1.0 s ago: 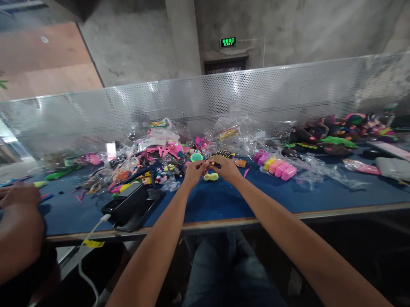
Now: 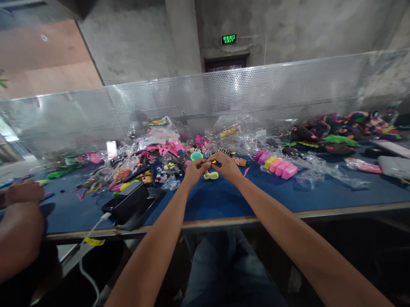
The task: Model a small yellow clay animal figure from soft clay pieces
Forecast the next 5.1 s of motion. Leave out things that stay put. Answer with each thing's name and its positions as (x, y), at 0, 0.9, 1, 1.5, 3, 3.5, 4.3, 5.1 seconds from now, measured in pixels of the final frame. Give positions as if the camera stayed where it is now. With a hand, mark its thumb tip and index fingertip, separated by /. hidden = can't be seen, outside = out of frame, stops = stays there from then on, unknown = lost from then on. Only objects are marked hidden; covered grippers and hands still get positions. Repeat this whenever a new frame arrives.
left hand: (212, 163)/(209, 166) (209, 161)/(208, 161) (208, 160)/(208, 160) (210, 164)/(208, 159) (210, 163)/(209, 161) (202, 173)/(206, 163) (206, 169)/(206, 170) (206, 171)/(206, 170)
right hand: (210, 164)/(208, 162) (211, 161)/(209, 159) (211, 161)/(209, 158) (211, 160)/(209, 158) (211, 162)/(208, 159) (212, 171)/(210, 170) (209, 172)/(208, 172) (214, 172)/(209, 171)

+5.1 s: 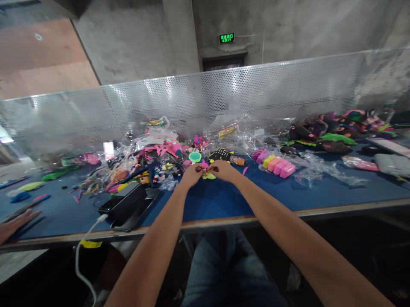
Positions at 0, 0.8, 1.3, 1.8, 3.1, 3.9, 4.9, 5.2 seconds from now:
yellow clay animal figure with orange mane: (209, 176) (209, 176) (210, 175) (210, 176) (211, 174) (210, 173) (205, 161) (205, 160)
left hand: (205, 170)/(205, 169) (206, 170)/(206, 170) (208, 171)/(207, 171) (209, 171)/(208, 171) (211, 178)/(209, 167) (209, 177)/(207, 166) (205, 161)/(203, 155) (206, 161)/(203, 155)
right hand: (212, 172)/(207, 171) (211, 171)/(208, 170) (213, 170)/(210, 170) (212, 171)/(210, 171) (216, 169)/(213, 170) (229, 161)/(226, 161) (211, 164)/(208, 155) (211, 163)/(208, 155)

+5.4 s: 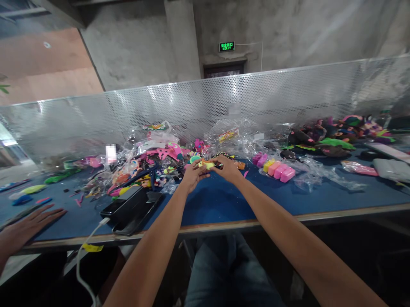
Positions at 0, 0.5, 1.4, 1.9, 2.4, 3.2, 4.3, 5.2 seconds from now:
yellow clay animal figure with orange mane: (207, 165) (206, 164) (211, 166) (210, 165) (210, 165) (210, 168) (209, 163) (215, 207)
left hand: (207, 165)/(204, 159) (206, 165)/(203, 160) (205, 164)/(204, 163) (205, 164)/(205, 163) (206, 164)/(207, 162) (206, 165)/(205, 167) (209, 166)/(205, 157) (209, 206)/(208, 196)
right hand: (212, 167)/(209, 162) (212, 167)/(208, 161) (212, 170)/(208, 163) (212, 169)/(208, 159) (214, 167)/(209, 156) (211, 171)/(208, 162) (210, 167)/(211, 159) (225, 219)/(218, 199)

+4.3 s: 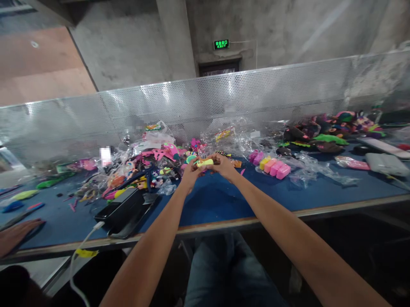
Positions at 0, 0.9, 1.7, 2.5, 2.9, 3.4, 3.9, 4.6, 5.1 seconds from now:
yellow clay animal figure with orange mane: (205, 163) (209, 208) (206, 217) (207, 222) (207, 225) (207, 224) (209, 226) (211, 231) (211, 231)
left hand: (205, 165)/(201, 157) (204, 206)/(203, 196) (201, 216)/(200, 204) (201, 222)/(198, 208) (203, 223)/(198, 210) (203, 225)/(198, 211) (206, 227)/(201, 210) (212, 234)/(207, 216) (212, 236)/(206, 217)
right hand: (206, 167)/(207, 159) (220, 219)/(212, 199) (226, 211)/(219, 210) (222, 214)/(218, 219) (221, 215)/(220, 224) (220, 215)/(218, 223) (226, 214)/(220, 220) (226, 221)/(224, 228) (224, 222)/(218, 227)

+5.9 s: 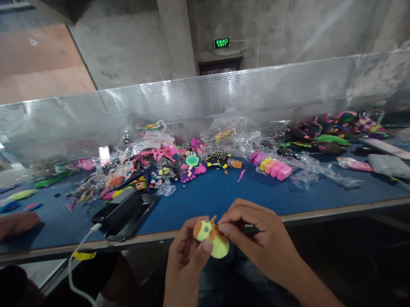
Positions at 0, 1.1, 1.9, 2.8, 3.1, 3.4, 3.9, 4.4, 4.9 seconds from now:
yellow clay animal figure with orange mane: (212, 237) (211, 241) (212, 242) (216, 244) (216, 244) (216, 243) (216, 243) (217, 241) (217, 238)
left hand: (210, 235)/(207, 221) (205, 241)/(202, 222) (207, 238)/(203, 222) (214, 245)/(210, 227) (215, 246)/(209, 228) (213, 244)/(208, 226) (215, 242)/(208, 226) (215, 240)/(210, 224) (212, 238)/(209, 222)
right hand: (223, 224)/(219, 231) (263, 225)/(259, 241) (249, 222)/(250, 235) (226, 229)/(223, 237) (226, 231)/(222, 238) (229, 230)/(225, 236) (227, 233)/(225, 243) (226, 230)/(222, 236) (232, 228)/(225, 231)

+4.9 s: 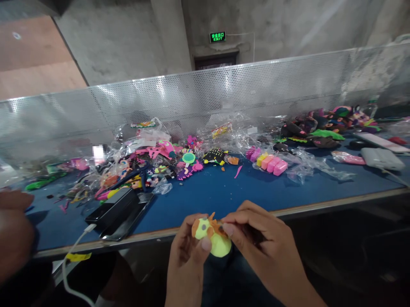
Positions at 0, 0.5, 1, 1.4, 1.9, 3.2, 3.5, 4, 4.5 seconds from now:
yellow clay animal figure with orange mane: (212, 235) (213, 240) (214, 244) (209, 239) (211, 241) (209, 240) (212, 243) (210, 240) (206, 239)
right hand: (228, 225)/(221, 228) (226, 233)/(223, 242) (232, 240)/(230, 248) (229, 237)/(223, 243) (228, 236)/(220, 238) (227, 239)/(220, 240) (224, 236)/(223, 244) (221, 233)/(220, 239) (229, 245)/(220, 239)

